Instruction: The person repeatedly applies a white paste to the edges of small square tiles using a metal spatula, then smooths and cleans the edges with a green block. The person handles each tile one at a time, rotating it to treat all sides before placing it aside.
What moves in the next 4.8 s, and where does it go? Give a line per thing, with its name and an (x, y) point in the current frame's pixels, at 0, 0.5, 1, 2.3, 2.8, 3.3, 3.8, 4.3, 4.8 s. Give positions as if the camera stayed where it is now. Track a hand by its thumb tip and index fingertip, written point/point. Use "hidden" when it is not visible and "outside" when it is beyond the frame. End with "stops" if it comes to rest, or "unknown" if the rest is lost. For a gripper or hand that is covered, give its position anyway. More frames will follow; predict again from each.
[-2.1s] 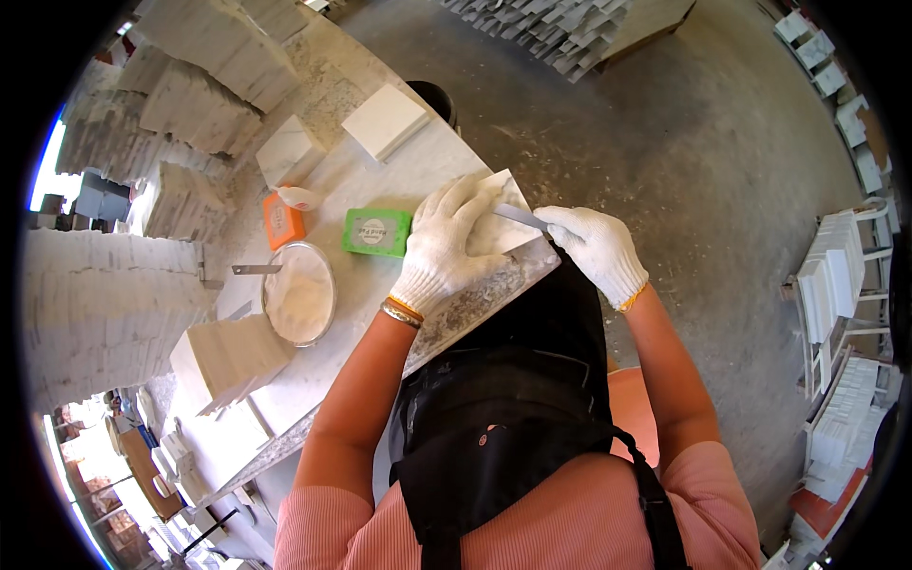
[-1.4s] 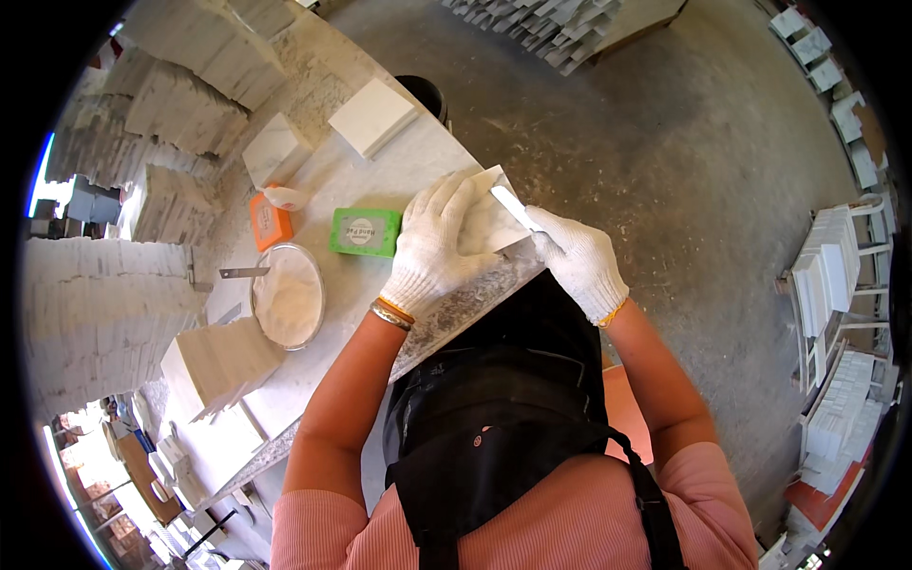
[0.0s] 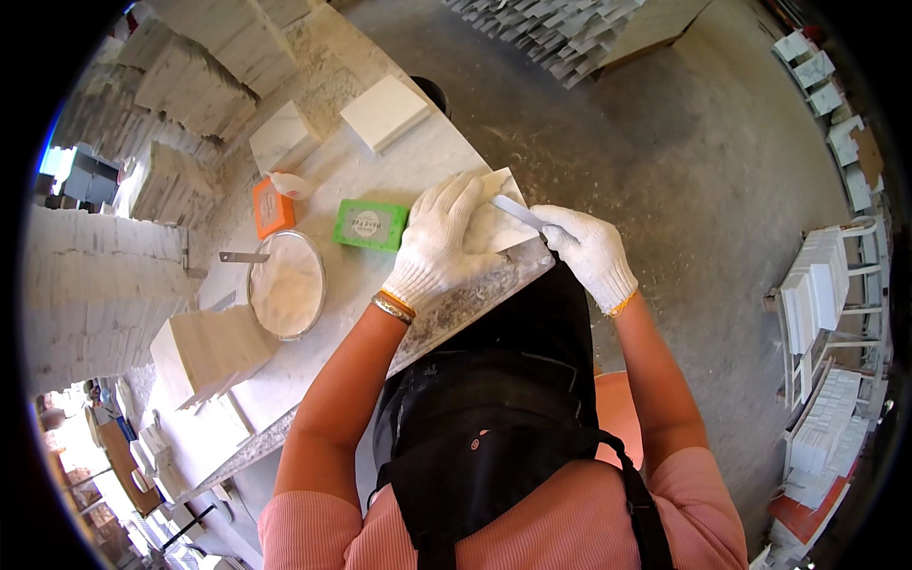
white marble square tile: (493, 214) (493, 214) (498, 214) (460, 204) stops
flat metal spatula blade: (519, 212) (494, 239) (579, 222) (484, 179) (428, 205) (468, 221) (466, 211) (472, 189) (529, 165)
left hand: (493, 259)/(484, 179) (494, 260)/(481, 180) (503, 255)/(496, 173) (449, 211)/(450, 182) (459, 214)/(449, 187) (456, 209)/(450, 197) (461, 213)/(447, 194) (463, 209)/(450, 184) (458, 214)/(448, 192)
right hand: (548, 232)/(537, 218) (523, 253)/(511, 239) (597, 255)/(591, 238) (533, 183)/(512, 165) (469, 189)/(445, 180) (508, 204)/(483, 196) (509, 205)/(488, 193) (509, 213)/(494, 189) (554, 206)/(549, 169)

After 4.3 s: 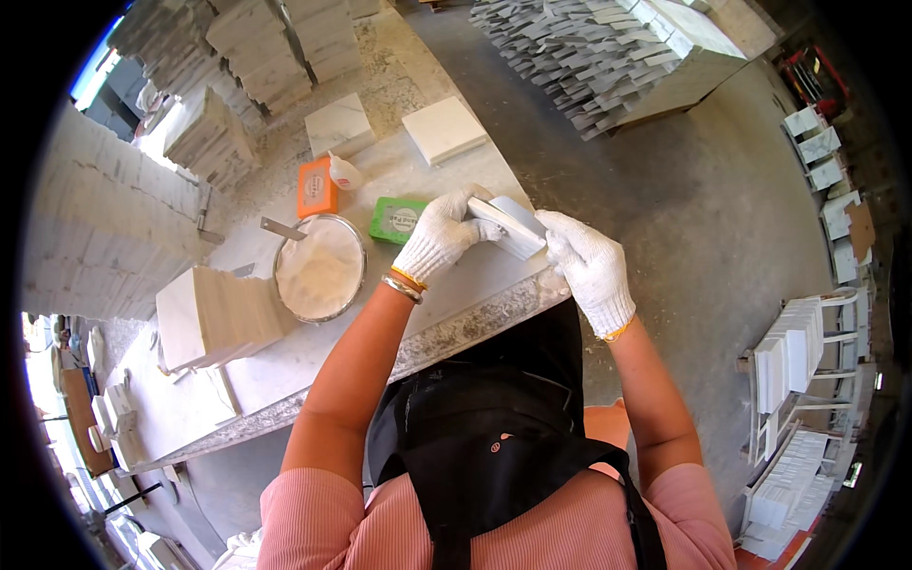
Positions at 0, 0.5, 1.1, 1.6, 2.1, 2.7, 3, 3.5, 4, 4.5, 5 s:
white marble square tile: (506, 228) (506, 229) (505, 230) (500, 225) (467, 178) (504, 239) (523, 261) (518, 270) (504, 241) (507, 245) (504, 249)
flat metal spatula blade: (520, 215) (573, 205) (532, 217) (504, 217) (546, 269) (619, 228) (592, 264) (555, 256) (515, 248) (513, 224) (503, 254)
left hand: (501, 232)/(493, 208) (497, 236)/(490, 215) (501, 235)/(493, 214) (499, 231)/(495, 210) (458, 172)/(448, 159) (499, 208)/(496, 197) (526, 222)/(538, 233) (501, 230)/(517, 237) (502, 255)/(503, 234) (494, 248)/(493, 229) (493, 249)/(493, 239)
right hand: (548, 242)/(539, 219) (588, 243)/(588, 212) (550, 247)/(549, 220) (525, 249)/(521, 223) (552, 297)/(538, 292) (620, 254)/(610, 247) (592, 286)/(582, 277) (533, 293)/(537, 283) (519, 272)/(521, 268) (550, 224)/(537, 211) (533, 241)/(516, 236)

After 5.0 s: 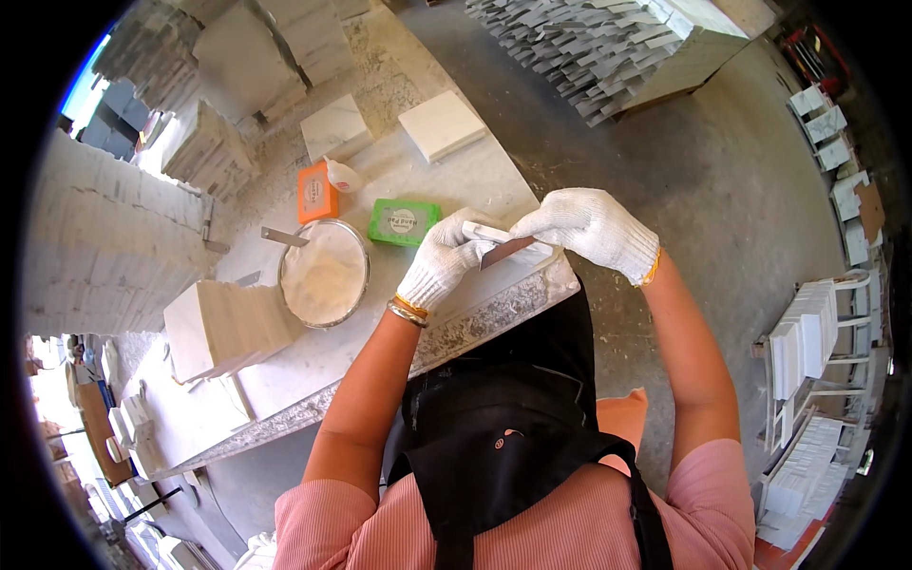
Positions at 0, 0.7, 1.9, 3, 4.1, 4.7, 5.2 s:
white marble square tile: (509, 245) (510, 243) (507, 242) (515, 249) (410, 325) (397, 350) (415, 330)
flat metal spatula blade: (507, 251) (518, 240) (530, 226) (609, 243) (364, 234) (330, 282) (342, 280)
green sanding block: (403, 222) (403, 222) (403, 222) (403, 222) (403, 222) (403, 222) (425, 207)
left hand: (498, 245)/(497, 235) (506, 247)/(501, 234) (506, 248)/(501, 235) (498, 219)/(505, 216) (379, 307)/(394, 297) (371, 336)/(384, 323) (396, 322)/(405, 307)
right hand: (538, 236)/(520, 232) (558, 245)/(540, 229) (557, 254)/(555, 228) (618, 273)/(615, 249) (412, 231)/(403, 214) (350, 271)/(353, 258) (429, 228)/(430, 185)

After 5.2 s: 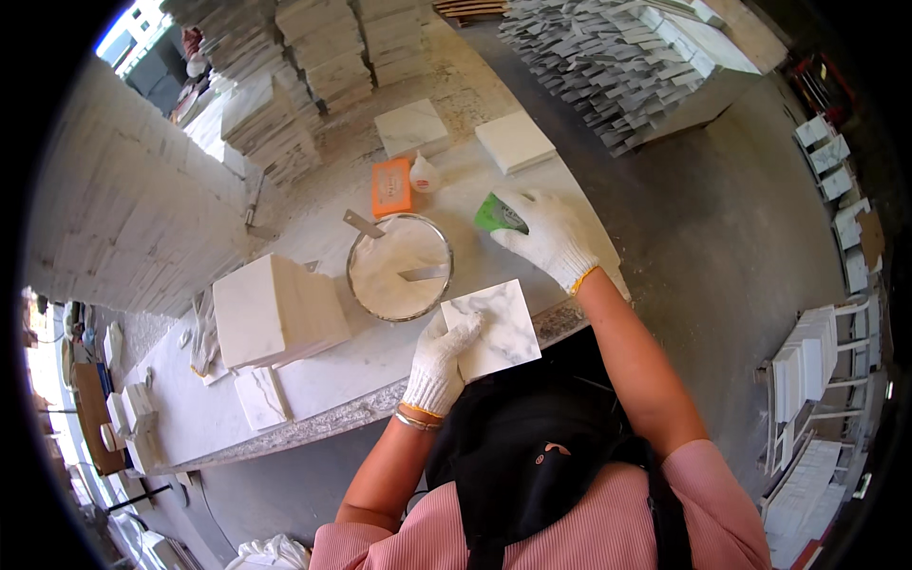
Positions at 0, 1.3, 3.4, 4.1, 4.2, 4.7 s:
white marble square tile: (492, 329) (598, 254) stops
green sanding block: (499, 215) (616, 225) (626, 232) (625, 234) (625, 237) (616, 235)
left hand: (476, 320)/(481, 307) (595, 292)/(600, 232) (598, 290)/(600, 233) stops
right hand: (502, 236)/(503, 195) (619, 223)/(620, 205) (625, 227)/(629, 207) (631, 226)/(625, 214) (630, 228)/(628, 213) (624, 231)/(619, 219)

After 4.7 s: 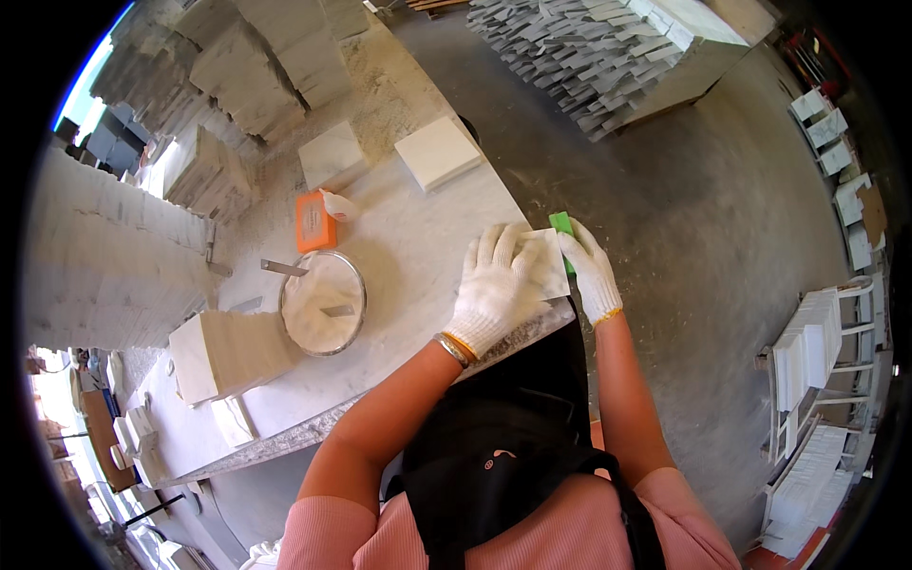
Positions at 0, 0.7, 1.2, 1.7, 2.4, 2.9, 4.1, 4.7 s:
white marble square tile: (533, 266) (539, 247) (535, 256) stops
green sanding block: (564, 241) (597, 246) (568, 245) (573, 252) (569, 244) (573, 251) (568, 248) (569, 244)
left hand: (544, 304)/(538, 244) (550, 282)/(534, 223) (532, 291)/(540, 240) stops
right hand: (570, 236)/(570, 221) (604, 240)/(597, 222) (570, 246)/(568, 223) (568, 255)/(573, 224) (571, 243)/(568, 223) (576, 248)/(572, 227) (572, 249)/(570, 228) (566, 258)/(577, 225)

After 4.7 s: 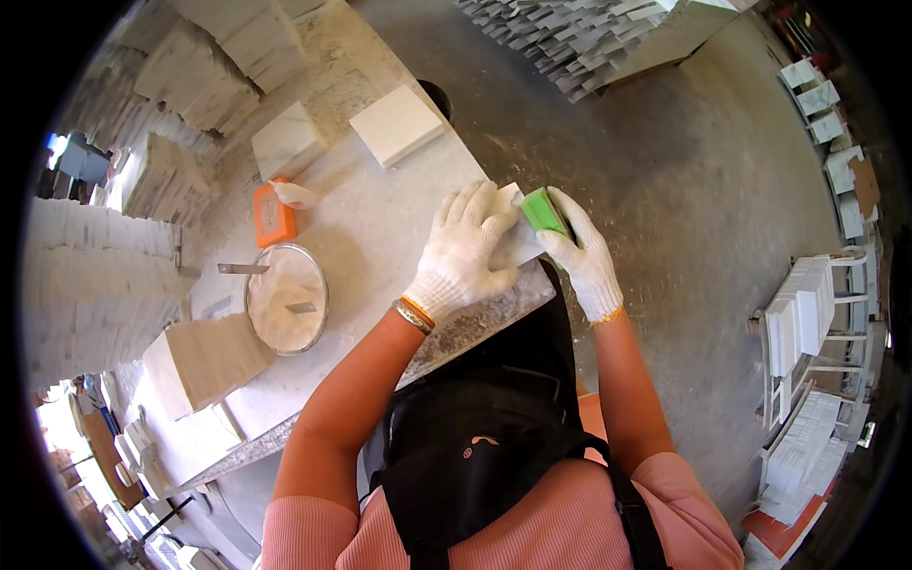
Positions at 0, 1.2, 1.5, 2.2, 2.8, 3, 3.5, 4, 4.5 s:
white marble square tile: (507, 229) (435, 283) (414, 294) (470, 326) (473, 342) (471, 343) (466, 344) (469, 336) (468, 332)
green sanding block: (544, 215) (489, 208) (414, 218) stops
left hand: (506, 268)/(513, 209) (451, 329)/(377, 236) (444, 339)/(354, 262) (459, 340)/(456, 311) (452, 335)/(471, 306) (447, 341)/(474, 310) (439, 337)/(474, 312) (452, 339)/(456, 307) (454, 336)/(457, 311)
right hand: (542, 231)/(553, 193) (494, 202)/(494, 175) (456, 250)/(468, 196) (514, 265)/(497, 242) (511, 339)/(489, 265) (519, 284)/(503, 247) (517, 339)/(497, 261) (551, 264)/(538, 233) (511, 347)/(497, 298)

